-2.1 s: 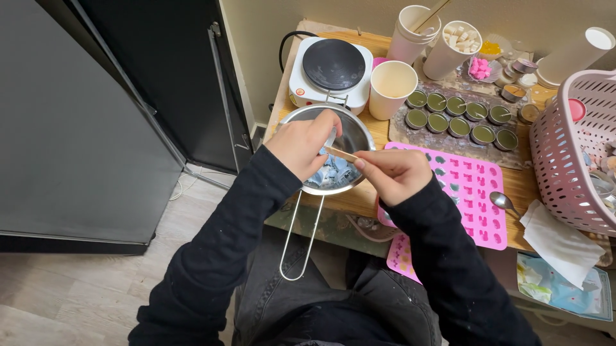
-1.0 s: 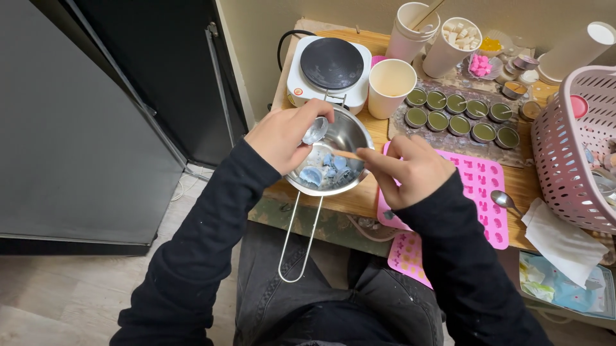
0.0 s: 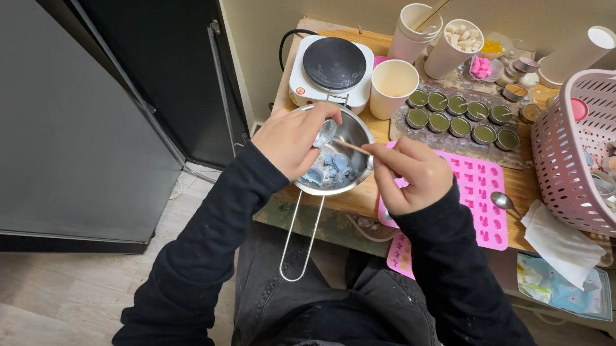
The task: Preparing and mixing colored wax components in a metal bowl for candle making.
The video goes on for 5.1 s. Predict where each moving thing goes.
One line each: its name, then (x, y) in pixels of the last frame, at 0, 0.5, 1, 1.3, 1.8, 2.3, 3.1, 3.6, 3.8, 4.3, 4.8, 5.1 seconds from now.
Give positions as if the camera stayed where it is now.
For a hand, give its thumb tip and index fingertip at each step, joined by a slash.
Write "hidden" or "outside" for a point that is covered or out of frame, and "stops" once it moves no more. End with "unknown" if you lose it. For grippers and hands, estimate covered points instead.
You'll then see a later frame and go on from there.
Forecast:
wooden stick: (353, 147) (345, 152) (352, 143) (352, 146) (347, 152) (344, 150) (320, 174) (328, 166) (333, 155) (339, 154) (352, 154) (357, 153)
small metal tealight cup: (325, 133) (331, 133) (334, 134) (337, 134) (337, 137) (298, 125) (292, 159) (291, 168) (289, 169) (291, 170) (290, 171) (295, 179)
left hand: (317, 149)/(332, 116) (318, 149)/(336, 117) (321, 151)/(341, 120) (322, 147)/(342, 124) (320, 147)/(342, 126) (296, 137)/(304, 105) (302, 168)/(295, 139) (301, 177)/(295, 146) (301, 178)/(293, 148) (303, 178)/(295, 148) (302, 181)/(294, 150) (308, 191)/(302, 157)
right hand: (381, 165)/(369, 148) (377, 173)/(365, 153) (379, 160)/(370, 145) (376, 160)/(369, 147) (374, 160)/(365, 153) (370, 160)/(358, 150) (335, 188)/(334, 179) (345, 177)/(344, 168) (349, 165)/(343, 153) (360, 162)/(347, 151) (375, 160)/(365, 151) (383, 155)/(378, 151)

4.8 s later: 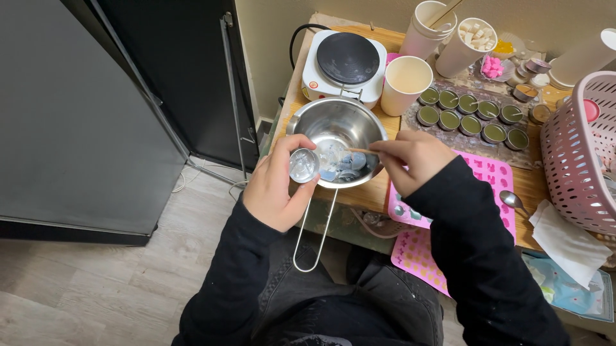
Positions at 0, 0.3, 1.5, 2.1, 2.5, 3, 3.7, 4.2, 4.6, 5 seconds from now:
wooden stick: (363, 151) (367, 150) outside (518, 172) (509, 177) (528, 147) (551, 147) (597, 128) (599, 117) outside
small metal tealight cup: (303, 165) (309, 173) (468, 211) (468, 215) (467, 212) (496, 184) (484, 177) stops
small metal tealight cup: hidden hidden hidden (479, 209) (475, 210) (498, 181) (485, 175) stops
left hand: (314, 176)/(308, 145) (321, 186)/(316, 152) (477, 233)/(479, 195) (484, 238)/(477, 195) (480, 236)/(474, 195) (465, 232)/(457, 180) (451, 236)/(447, 188) (477, 194)/(465, 142) (475, 189)/(463, 139) (473, 186)/(464, 134)
right hand: (386, 158)/(375, 148) (394, 153)/(388, 149) (597, 198)/outside (496, 206)/(529, 214) (483, 210)/(509, 210) (506, 181)/(531, 188) (514, 185)/(546, 191) (558, 170)/(594, 161) (561, 168)/(595, 154) outside

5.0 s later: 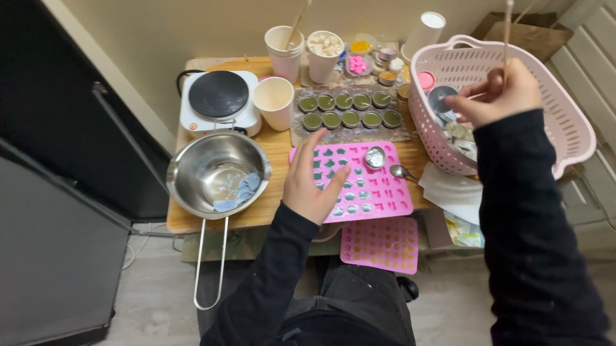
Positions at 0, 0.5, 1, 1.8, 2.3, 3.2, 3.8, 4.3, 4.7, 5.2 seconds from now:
wooden stick: (507, 40) (339, 105) (278, 116) (229, 180) (226, 184) (231, 178) (220, 181) (219, 180) (221, 178) (220, 174)
tealight cup with blue wax: (443, 99) (292, 170) (213, 185) (207, 169) (212, 173) (217, 170) (210, 173) (209, 172) (211, 170) (215, 170)
left hand: (346, 170)/(321, 130) (302, 189)/(270, 147) (235, 197)/(218, 165) (222, 176)/(213, 157) (223, 179)/(218, 167) (227, 175)/(222, 151) (228, 173)/(216, 165) (225, 173)/(215, 164) (227, 173)/(217, 164) (231, 176)/(221, 167)
right hand: (449, 102)/(482, 86) (310, 166)/(335, 141) (269, 168)/(285, 154) (249, 189)/(249, 182) (240, 191)/(245, 191) (241, 185)/(244, 182) (233, 189)/(233, 183) (231, 188)/(231, 180) (231, 185)/(229, 177) (230, 183)/(229, 175)

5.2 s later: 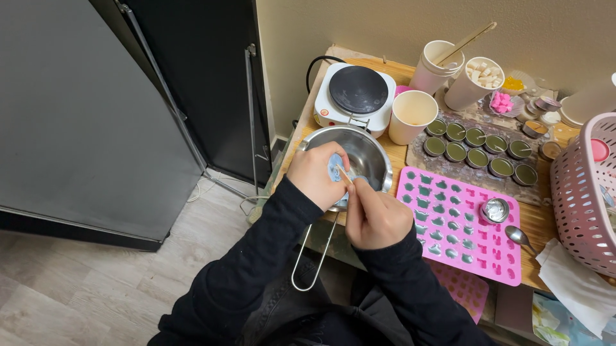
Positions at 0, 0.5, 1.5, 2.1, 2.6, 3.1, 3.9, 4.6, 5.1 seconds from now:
wooden stick: (346, 177) (349, 173) (360, 170) (362, 174) (370, 164) (355, 155) (359, 170) (358, 172) (355, 162)
tealight cup with blue wax: (336, 167) (338, 166) (342, 167) (343, 166) (338, 155) (343, 161) (344, 161) stops
left hand: (348, 179)/(343, 167) (350, 176)/(340, 164) (351, 183)/(354, 163) (344, 184)/(349, 163) (347, 172)/(347, 153) (353, 177)/(354, 159) (353, 173)/(356, 156) (353, 175)/(356, 155) (354, 180)/(362, 159)
right hand: (353, 189)/(356, 182) (354, 183)/(356, 183) (378, 180)/(377, 178) (373, 179)/(368, 183) (385, 179)/(388, 170) (383, 180)/(371, 160) (392, 187)/(375, 171) (397, 192)/(374, 174) (393, 183)/(375, 166)

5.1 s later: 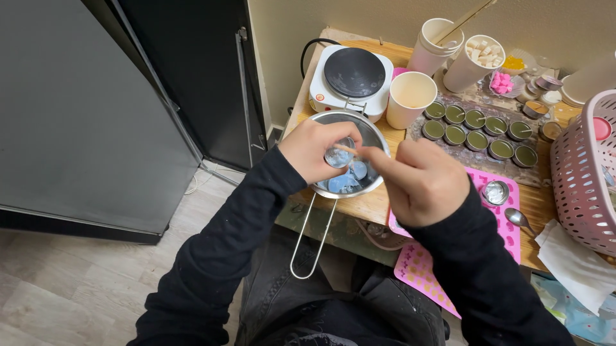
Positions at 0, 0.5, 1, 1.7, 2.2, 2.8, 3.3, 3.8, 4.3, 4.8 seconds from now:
wooden stick: (346, 149) (346, 162) (357, 149) (353, 153) (352, 155) (357, 152) (356, 159) (363, 157) (338, 177) (359, 178)
tealight cup with blue wax: (340, 152) (339, 150) (339, 150) (341, 148) (339, 147) hidden hidden (330, 134) stops
left hand: (347, 168)/(354, 146) (351, 166)/(351, 145) (347, 159)/(352, 142) (344, 154)/(348, 138) (344, 156)/(348, 139) (346, 144)/(351, 134) (347, 139)/(344, 132) (335, 143)/(341, 127) (331, 145)/(335, 129) (332, 146)/(335, 130)
right hand: (386, 170)/(366, 152) (395, 182)/(364, 162) (394, 172)/(375, 153) (394, 176)/(373, 157) (390, 172)/(369, 157) (385, 163)/(372, 150) (393, 163)/(371, 154) (391, 173)/(380, 159) (364, 193)/(351, 177) (382, 219)/(374, 180)

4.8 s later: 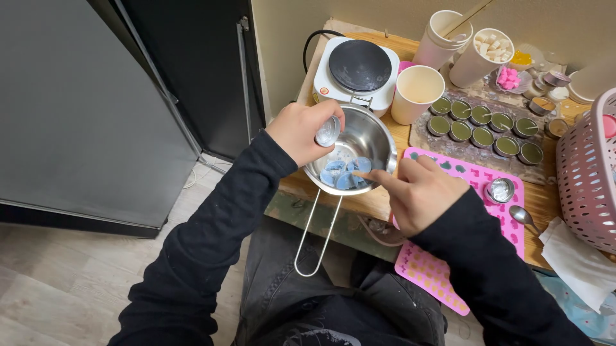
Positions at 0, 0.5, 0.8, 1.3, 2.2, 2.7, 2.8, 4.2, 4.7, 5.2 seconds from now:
wooden stick: (362, 174) (341, 173) (355, 174) (367, 143) (363, 147) (358, 149) (361, 149) (357, 162) (350, 167) (361, 174)
tealight cup with blue wax: (328, 131) (331, 131) (328, 130) (335, 137) (341, 145) (339, 145) (341, 144) (344, 149) (316, 138) (308, 163)
left hand: (335, 141)/(338, 124) (339, 143)/(341, 125) (337, 143)/(339, 125) (343, 149)/(347, 130) (347, 157)/(353, 139) (348, 155)/(352, 138) (346, 153)/(353, 135) (339, 142)/(345, 133) (327, 152)/(325, 125) (329, 180)/(319, 145)
right hand: (385, 216)/(377, 176) (369, 207)/(350, 173) (379, 227)/(363, 174) (410, 170)/(391, 147) (407, 170)/(383, 146) (402, 179)/(379, 155) (405, 174)/(383, 151) (409, 177)/(378, 158) (385, 183)/(368, 167) (396, 197)/(380, 176)

